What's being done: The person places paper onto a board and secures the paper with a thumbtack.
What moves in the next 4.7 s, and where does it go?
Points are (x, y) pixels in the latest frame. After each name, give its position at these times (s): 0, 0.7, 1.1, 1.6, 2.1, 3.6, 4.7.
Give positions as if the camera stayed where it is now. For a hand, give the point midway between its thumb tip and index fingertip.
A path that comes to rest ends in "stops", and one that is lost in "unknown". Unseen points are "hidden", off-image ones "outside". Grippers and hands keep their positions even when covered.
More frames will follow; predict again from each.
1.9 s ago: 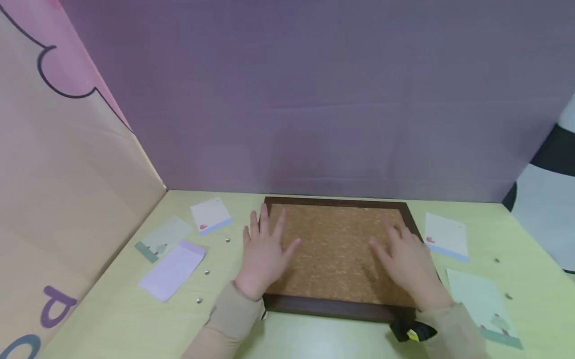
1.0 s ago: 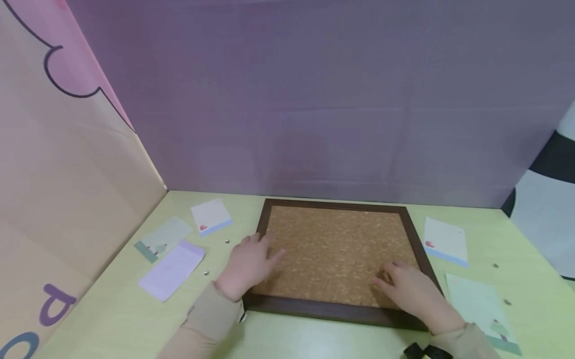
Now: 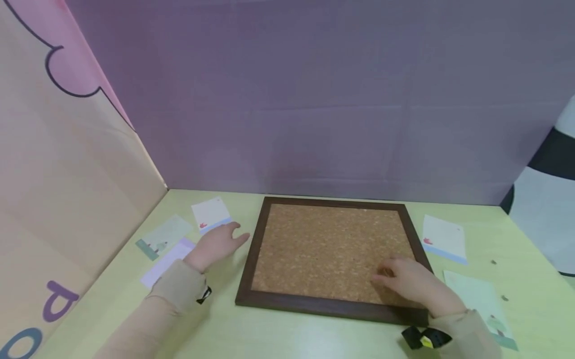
left hand: (244, 229) (206, 214) (207, 220) (212, 217) (212, 215) (212, 209) (201, 207)

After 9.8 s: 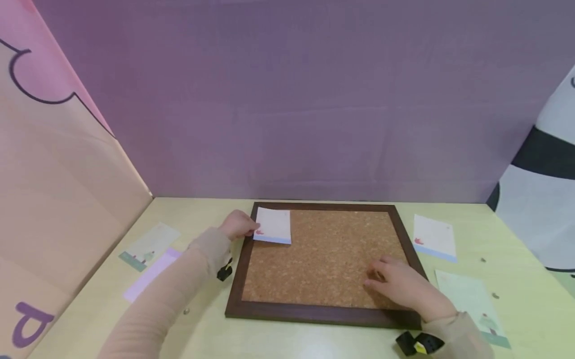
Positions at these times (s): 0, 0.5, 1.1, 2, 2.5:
right hand: (367, 280) (367, 282) (367, 280) (366, 280) (335, 258)

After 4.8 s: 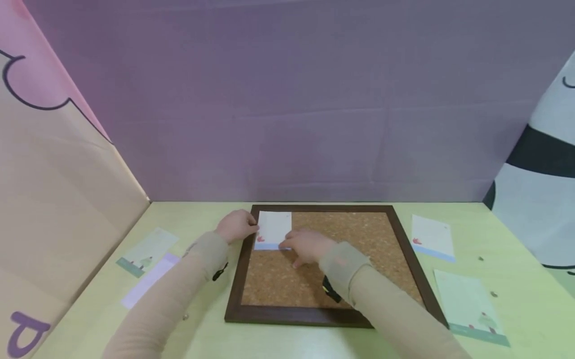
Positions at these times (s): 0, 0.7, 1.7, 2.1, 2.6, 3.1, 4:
left hand: (258, 226) (236, 226) (219, 247) (218, 249) (216, 253) (215, 254) (220, 251)

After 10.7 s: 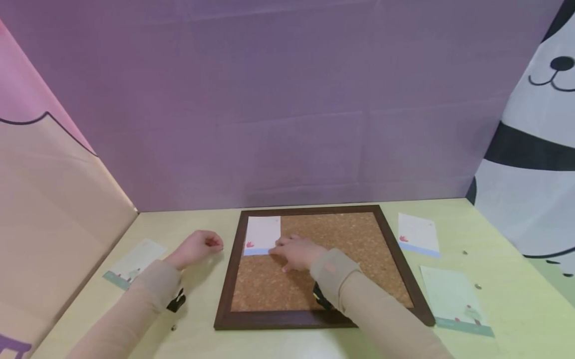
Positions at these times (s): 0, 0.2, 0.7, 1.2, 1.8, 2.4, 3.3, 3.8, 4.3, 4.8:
small metal thumbtack: (221, 247) (226, 245) (239, 243) (255, 220) (264, 214) (262, 218) stops
left hand: (224, 248) (229, 246) (242, 243) (256, 218) (266, 214) (266, 215) (264, 220) stops

